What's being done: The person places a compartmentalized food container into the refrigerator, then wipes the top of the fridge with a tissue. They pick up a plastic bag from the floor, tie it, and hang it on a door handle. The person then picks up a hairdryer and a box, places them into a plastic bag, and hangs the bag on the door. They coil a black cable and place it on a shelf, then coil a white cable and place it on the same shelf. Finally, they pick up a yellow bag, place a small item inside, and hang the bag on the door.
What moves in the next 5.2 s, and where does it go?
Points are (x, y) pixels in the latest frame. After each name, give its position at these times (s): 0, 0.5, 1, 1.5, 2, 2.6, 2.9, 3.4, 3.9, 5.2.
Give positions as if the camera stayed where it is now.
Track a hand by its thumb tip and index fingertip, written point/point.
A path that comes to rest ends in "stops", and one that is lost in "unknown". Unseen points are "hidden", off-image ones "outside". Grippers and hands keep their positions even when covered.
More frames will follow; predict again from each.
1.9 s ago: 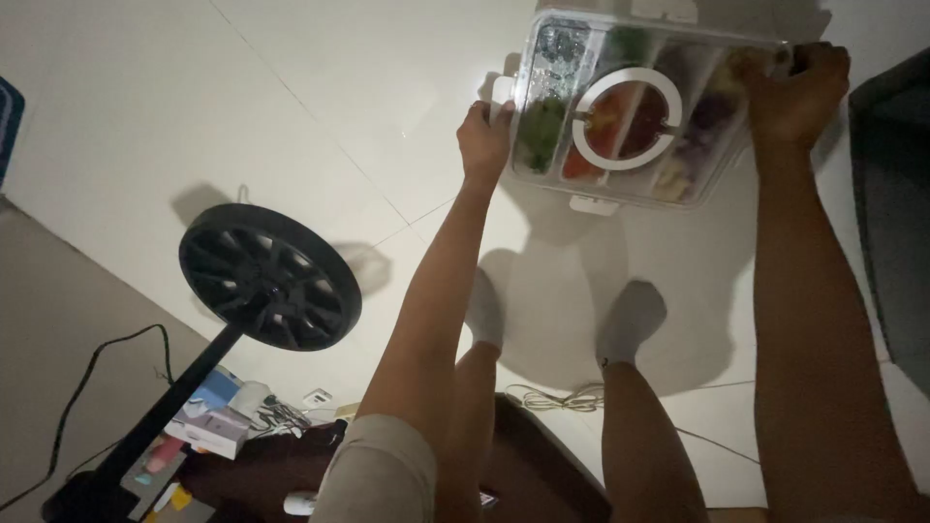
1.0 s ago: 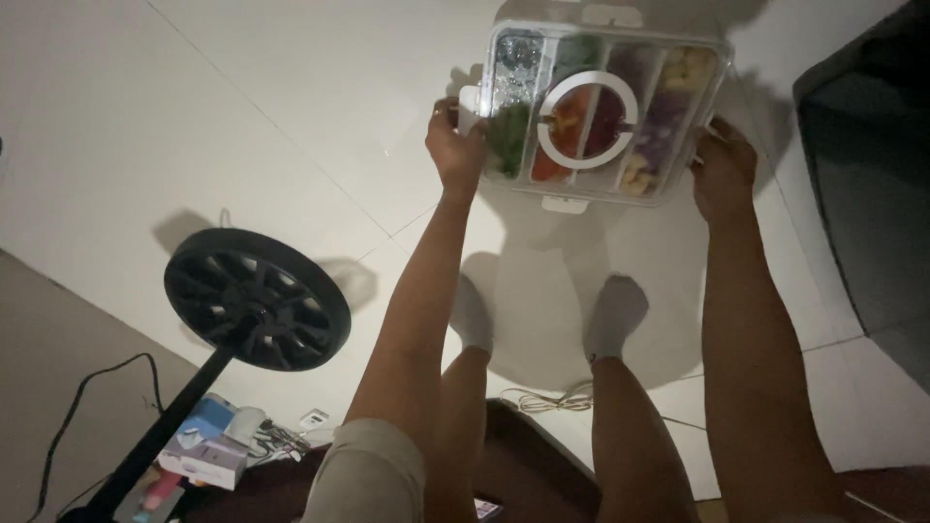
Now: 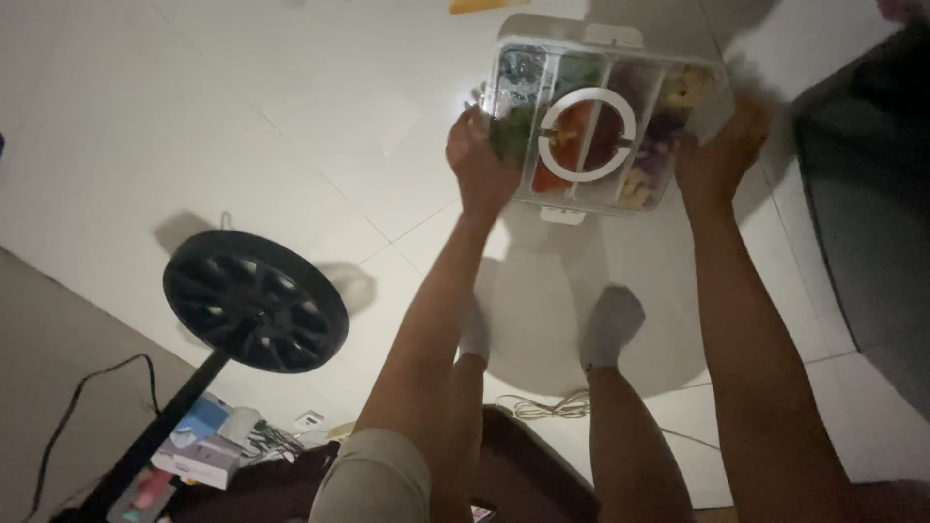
clear compartment food container: (591, 131) (586, 128) (596, 131) (616, 222) hidden hidden hidden hidden hidden hidden
black mini fridge door: (872, 218) (872, 218) (872, 218) (872, 218) (872, 218) (872, 218) (872, 218) (872, 218) (872, 218) outside
left hand: (512, 131)/(486, 106) (555, 186)/(574, 154) (507, 142)/(484, 105) (496, 212)/(472, 177) unknown
right hand: (689, 127)/(735, 91) (623, 65)/(619, 32) (676, 154)/(688, 132) (691, 288)/(746, 255) unknown

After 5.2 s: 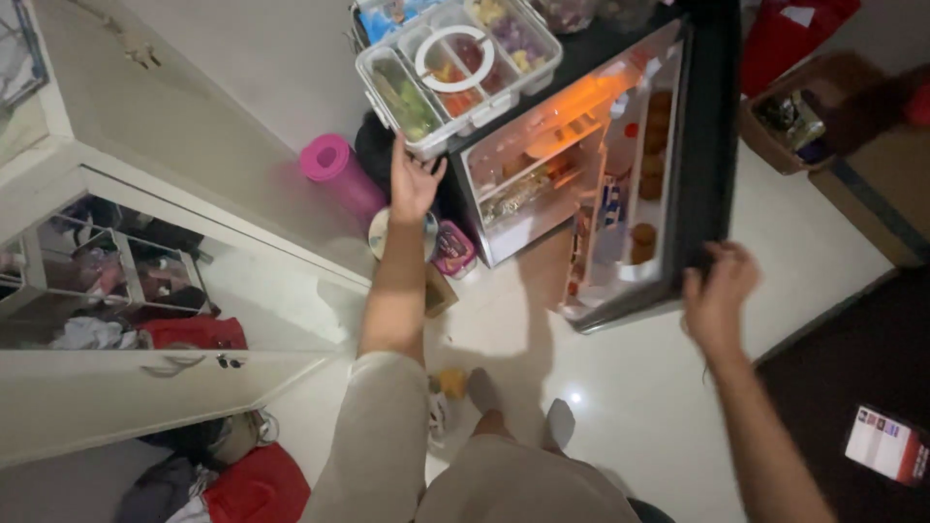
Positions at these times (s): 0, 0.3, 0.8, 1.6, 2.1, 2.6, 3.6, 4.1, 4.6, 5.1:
clear compartment food container: (456, 65) (451, 69) (445, 143) (591, 328) (593, 238) (573, 199) (570, 160) (571, 147) (588, 159) (581, 146)
black mini fridge door: (661, 182) (707, 195) (728, 186) (721, 208) stops
left hand: (400, 139)/(413, 132) (404, 136)/(411, 134) (391, 229)/(398, 218) (502, 336)/(510, 325) (523, 214)/(526, 215) (515, 193)/(511, 192) (547, 204)/(535, 200) (543, 186)/(535, 186) (546, 178)/(548, 178) (554, 172)/(549, 172)
right hand: (689, 271)/(707, 245) (834, 279)/(844, 247) (910, 254)/(911, 226) (669, 338)/(648, 335) (633, 282)/(625, 271) (600, 240)/(599, 235) (590, 195)/(582, 190) (580, 174)/(573, 171) (586, 156)/(581, 158) (589, 151)/(582, 150)

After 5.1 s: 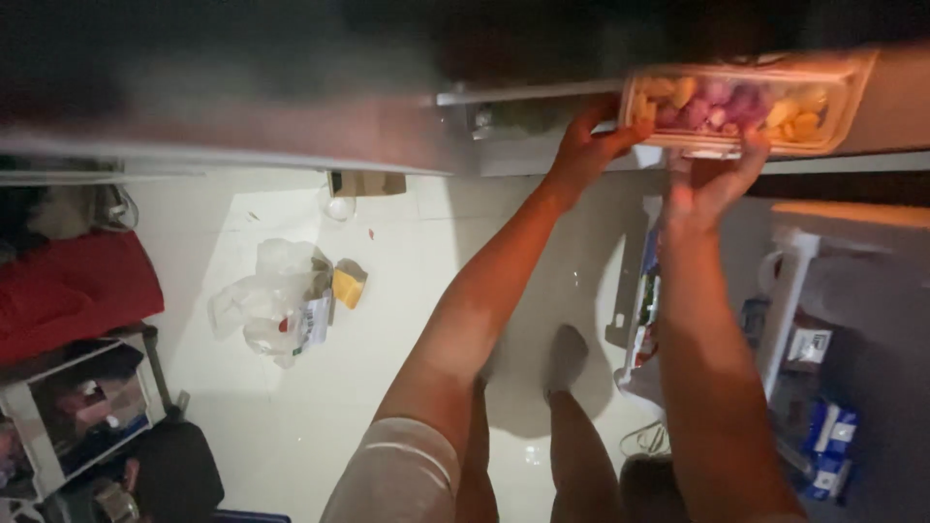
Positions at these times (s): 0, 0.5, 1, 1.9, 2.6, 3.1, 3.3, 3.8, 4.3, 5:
clear compartment food container: (744, 105) (764, 37) outside outside outside stops
clear crisper drawer: (530, 121) (530, 121) (530, 121) (530, 121) (571, 132) (567, 141) (569, 149) (571, 152) (577, 134) (584, 137)
plastic-wrapped leafy greens: (523, 116) (523, 116) (523, 116) (523, 116) (523, 116) (523, 116) (551, 149) (559, 154) (533, 188) (533, 188)
left hand: (640, 128)/(636, 111) (645, 122)/(643, 113) (641, 120)/(645, 111) (630, 51)/(642, 49) (560, 137)/(573, 116) (530, 134)/(536, 118) (528, 147)/(528, 127) (551, 122)/(551, 104) (555, 154)/(547, 123) (538, 158)/(551, 128)
right hand: (750, 132)/(738, 114) (747, 133)/(739, 125) (771, 116)/(759, 92) (789, 62)/(770, 50) (629, 104)/(639, 104) (594, 139)/(602, 137) (595, 144)/(604, 139) (598, 132)/(610, 85) (590, 152)/(607, 128) (580, 166)/(612, 119)

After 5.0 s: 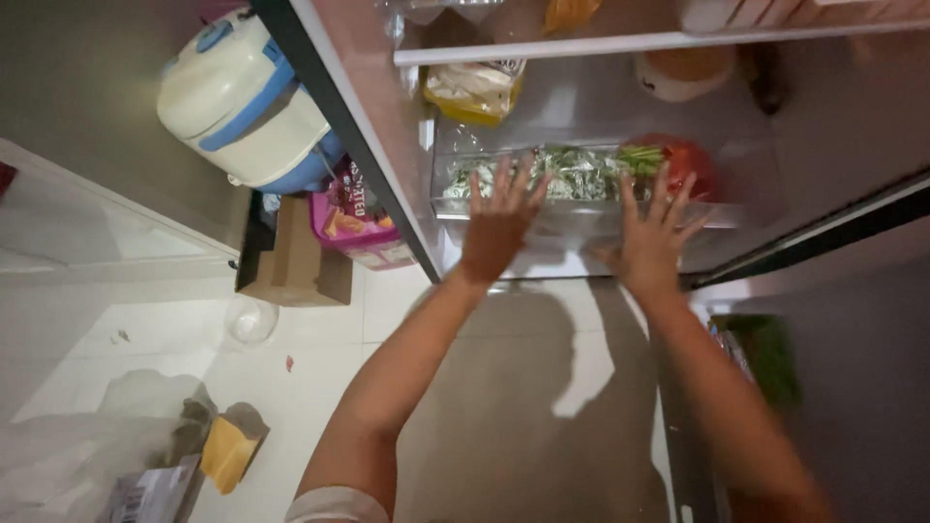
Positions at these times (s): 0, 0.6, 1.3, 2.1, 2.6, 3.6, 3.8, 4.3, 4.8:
clear crisper drawer: (596, 196) (582, 166) (587, 157) (575, 160) (545, 160) hidden hidden hidden hidden
round white bowl: (686, 71) (686, 71) (686, 71) (662, 96) (631, 148) hidden hidden hidden hidden
left hand: (534, 231)/(553, 175) (513, 154)/(546, 125) (506, 154)/(545, 116) (509, 170)/(540, 125) (538, 200)/(533, 151) unknown
right hand: (591, 248)/(630, 177) (626, 198)/(620, 141) (626, 175)/(624, 123) (705, 100)/(724, 102) (679, 146)/(681, 153) unknown

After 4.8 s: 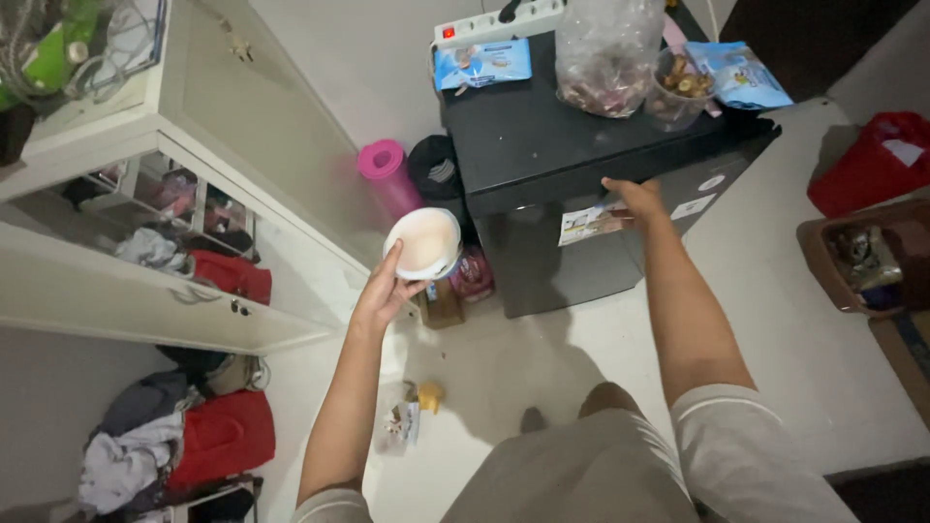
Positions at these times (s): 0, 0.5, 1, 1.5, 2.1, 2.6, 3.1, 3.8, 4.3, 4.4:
black mini fridge door: (610, 225) (616, 201) stops
round white bowl: (423, 243) (457, 144) (505, 106) (509, 103) (513, 88) stops
clear plastic bag of food scraps: (606, 55) (606, 55) (606, 55) (606, 55) (617, 65) (544, 62) outside (595, 25) (587, 20) (587, 20)
clear round tub of brown food: (679, 87) (679, 87) (679, 87) (679, 87) (679, 87) (679, 87) (679, 87) (662, 72) (664, 27) (666, 33)
crumpled white tissue: hidden hidden hidden hidden hidden (612, 60) (611, 53) (669, 30) (643, 86) (637, 83)
left hand: (399, 241)/(412, 236) (437, 145)/(442, 147) (492, 102)/(486, 112) (496, 96)/(475, 98) (603, 55)/(599, 26) (498, 30)/outside outside (580, 1)/outside (478, 136)/(439, 121) (475, 146)/(436, 136)
right hand: (605, 181)/(628, 181) (696, 110)/(683, 116) (691, 4)/outside (741, 58)/(732, 56) (630, 54)/(618, 46) (631, 61)/(617, 52) (627, 34)/(612, 34) (684, 34)/(684, 17) (654, 96)/(655, 80) (639, 97)/(641, 62)

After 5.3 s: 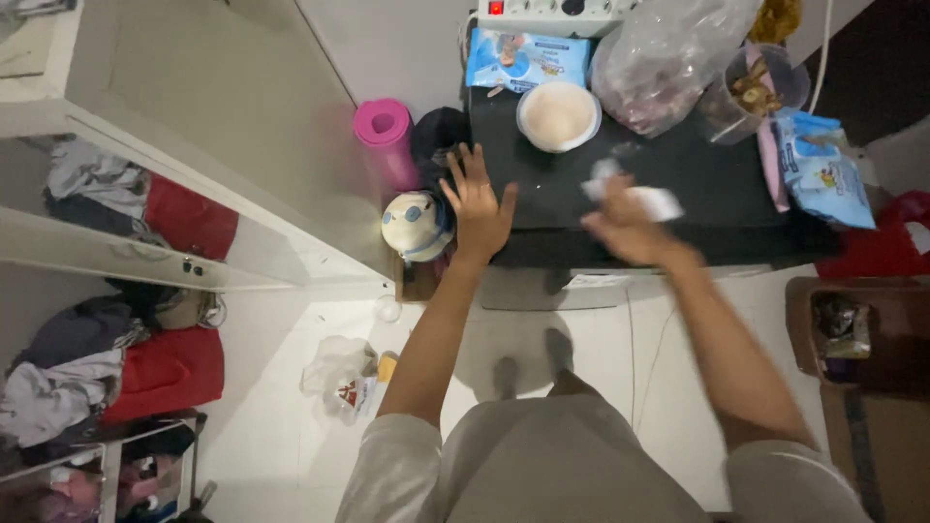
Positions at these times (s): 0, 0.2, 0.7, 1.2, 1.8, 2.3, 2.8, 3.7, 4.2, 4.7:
crumpled white tissue: (628, 192) (691, 188) (631, 181) (592, 201) (523, 207) (529, 180) (490, 129) (567, 180) (538, 195) (533, 230)
left hand: (515, 185)/(475, 148) (518, 188)/(479, 150) (517, 187)/(478, 150) (512, 187)/(472, 151) (504, 187)/(467, 157) (439, 201)/(436, 181) (478, 203)/(448, 188) (477, 201)/(449, 184) (476, 198)/(447, 179) (526, 231)/(516, 235)
right hand: (590, 223)/(610, 177) (633, 195)/(664, 165) (652, 201)/(648, 172) (617, 233)/(601, 217) (522, 231)/(513, 218) (546, 209)/(529, 188) (471, 174)/(482, 141) (582, 213)/(575, 196) (554, 217)/(551, 217) (550, 232)/(549, 228)

